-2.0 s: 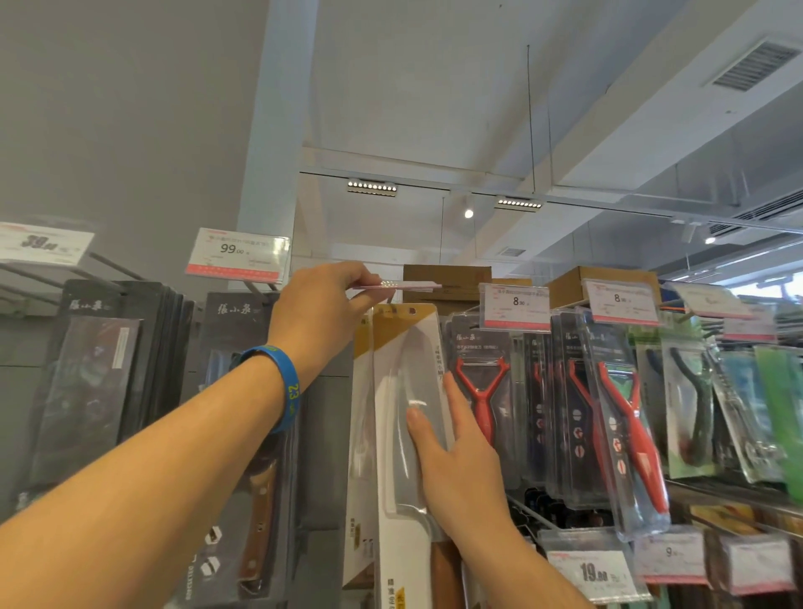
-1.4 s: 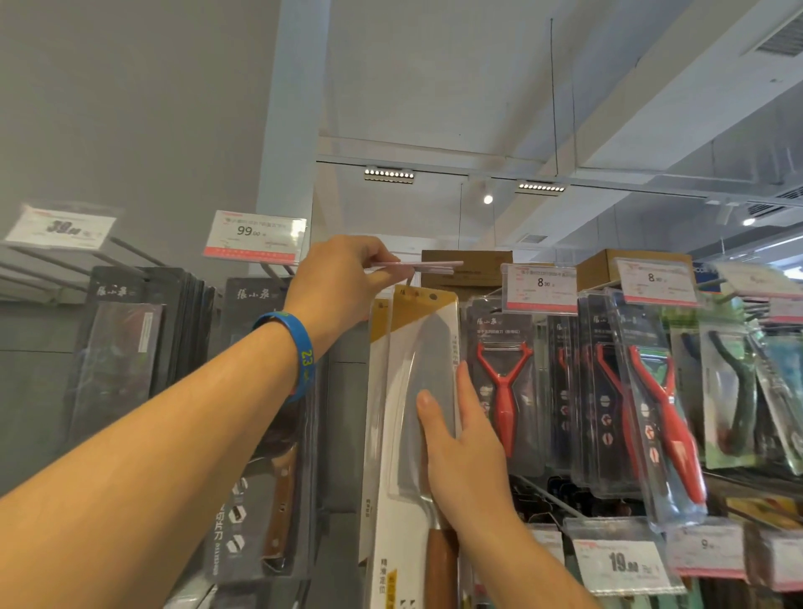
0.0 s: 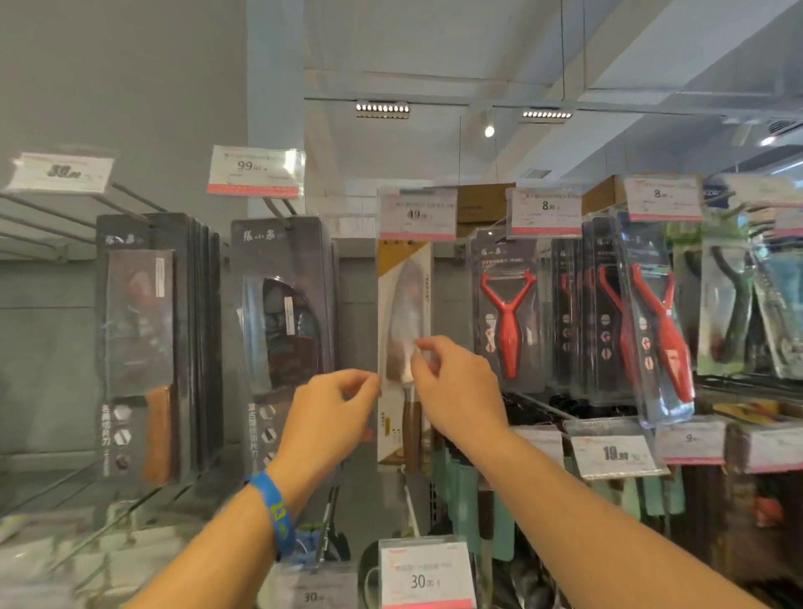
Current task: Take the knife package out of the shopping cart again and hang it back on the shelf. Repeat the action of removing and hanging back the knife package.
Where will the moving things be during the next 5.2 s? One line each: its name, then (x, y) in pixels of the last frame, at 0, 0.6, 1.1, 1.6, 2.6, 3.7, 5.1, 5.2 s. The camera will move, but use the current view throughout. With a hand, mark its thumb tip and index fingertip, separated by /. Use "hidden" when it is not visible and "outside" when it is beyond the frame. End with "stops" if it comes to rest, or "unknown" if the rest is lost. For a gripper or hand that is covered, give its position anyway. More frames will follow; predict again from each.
left hand: (374, 374)/(387, 388) outside unknown
right hand: (417, 352)/(414, 343) outside unknown

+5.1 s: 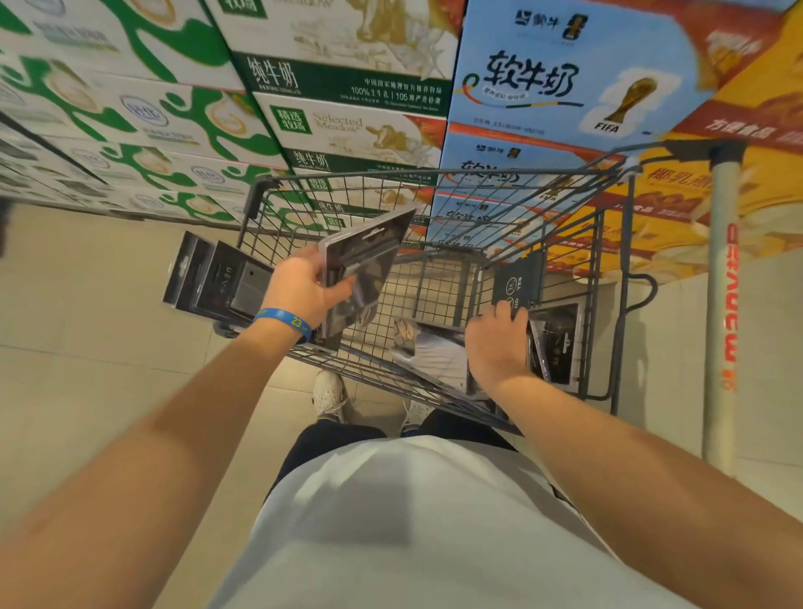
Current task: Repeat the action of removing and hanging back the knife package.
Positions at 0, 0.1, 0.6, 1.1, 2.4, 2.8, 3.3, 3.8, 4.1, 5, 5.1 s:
black packaged steel cleaver: (360, 274) (356, 270) (354, 273) (367, 235) outside (565, 120) outside hidden hidden hidden hidden
black packaged steel cleaver: (445, 353) (443, 353) (445, 327) (470, 202) outside (773, 124) hidden hidden hidden hidden hidden
left hand: (351, 278)/(341, 280) (350, 272)/(337, 281) (343, 272)/(336, 276) (369, 218)/(357, 186) unknown
right hand: (482, 344)/(486, 330) (478, 342)/(484, 335) (470, 304)/(490, 320) (445, 117)/(502, 142) unknown

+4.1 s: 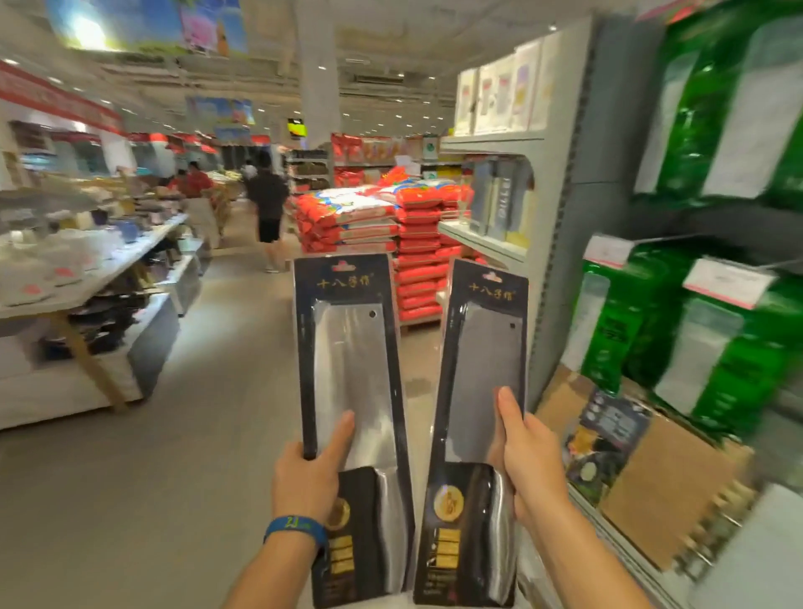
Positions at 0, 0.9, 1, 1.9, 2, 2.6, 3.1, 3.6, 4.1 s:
black packaged steel cleaver: (354, 429) (684, 291) (764, 234) outside outside outside outside outside outside
black packaged steel cleaver: (477, 433) outside outside outside outside outside outside outside outside
left hand: (348, 415)/(330, 458) (680, 263)/(677, 288) (755, 215)/(749, 244) outside outside outside outside outside outside
right hand: (503, 392)/(489, 404) outside outside outside outside outside outside outside outside

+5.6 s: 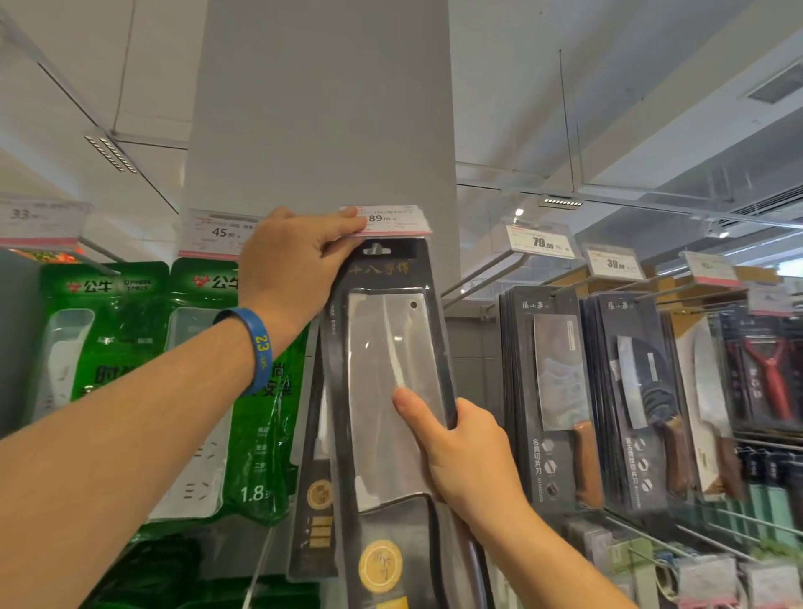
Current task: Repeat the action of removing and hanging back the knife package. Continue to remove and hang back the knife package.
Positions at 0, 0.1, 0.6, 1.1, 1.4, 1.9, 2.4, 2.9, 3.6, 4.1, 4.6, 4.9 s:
black packaged steel cleaver: (395, 446) (385, 440) (389, 437) (375, 435) (403, 433) (379, 436) (347, 443) (347, 443) hidden hidden hidden hidden
left hand: (357, 230)/(357, 208) (356, 231)/(356, 208) (356, 234)/(356, 210) (357, 232)/(357, 208) (358, 232)/(358, 210) (358, 240)/(361, 215) (337, 377)/(352, 386) outside unknown
right hand: (398, 391)/(428, 437) (385, 397)/(428, 438) (383, 397)/(423, 436) (375, 393)/(416, 432) (397, 387)/(420, 428) (375, 385)/(402, 409) (395, 426)/(416, 430) outside unknown

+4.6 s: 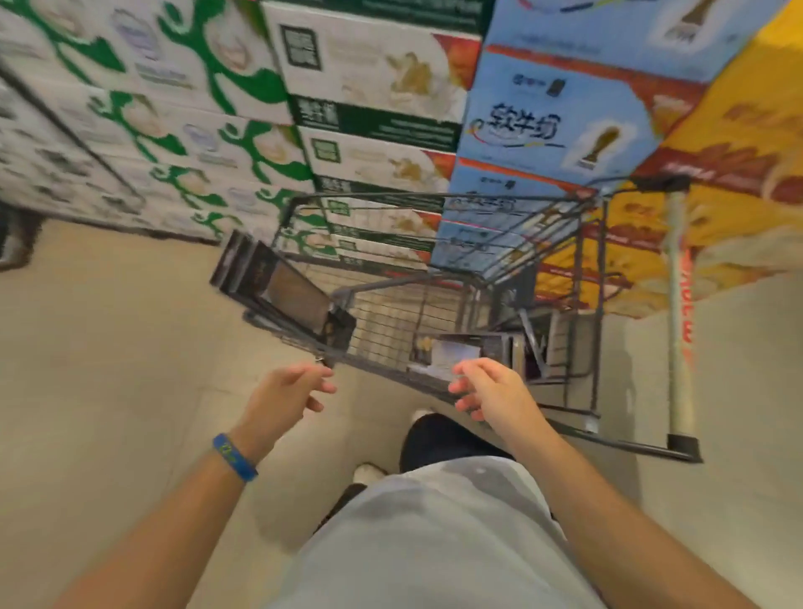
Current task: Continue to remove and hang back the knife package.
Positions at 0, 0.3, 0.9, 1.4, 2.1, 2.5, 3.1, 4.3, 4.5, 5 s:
black packaged steel cleaver: (458, 355) (458, 355) (463, 348) (453, 342) (464, 300) (435, 248) (414, 190) (342, 171) (328, 161) (470, 207)
black packaged steel cleaver: hidden hidden hidden (482, 354) (495, 314) (497, 255) (533, 148) (424, 166) (488, 201) (607, 284)
left hand: (315, 371)/(332, 378) (369, 333)/(383, 340) (395, 312)/(411, 318) (397, 305)/(411, 311) (365, 320)/(370, 317) (400, 253)/(397, 196) (387, 212)/(383, 192) (333, 159)/(327, 159) (305, 146)/(303, 148) (443, 195)/(448, 195)
right hand: (463, 367)/(449, 374) (489, 318)/(485, 321) (497, 329)/(506, 333) (468, 345)/(485, 349) (487, 289)/(510, 292) (475, 219)/(510, 214) (444, 90)/(497, 93) (425, 181)/(446, 164) (486, 196)/(507, 186) (628, 285)/(623, 295)

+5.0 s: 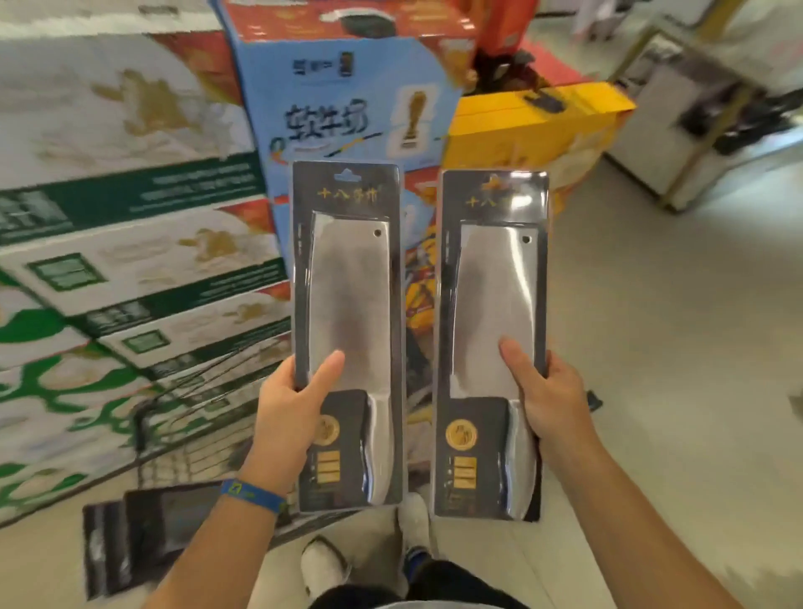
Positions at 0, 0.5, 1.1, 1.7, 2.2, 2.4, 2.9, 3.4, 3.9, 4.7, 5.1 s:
black packaged steel cleaver: (349, 337) (699, 367) outside outside hidden hidden hidden hidden hidden hidden hidden
black packaged steel cleaver: (489, 345) outside outside hidden hidden hidden hidden hidden hidden hidden hidden
left hand: (337, 359)/(334, 348) (738, 397)/(686, 373) outside outside unknown
right hand: (504, 342)/(502, 344) outside outside unknown

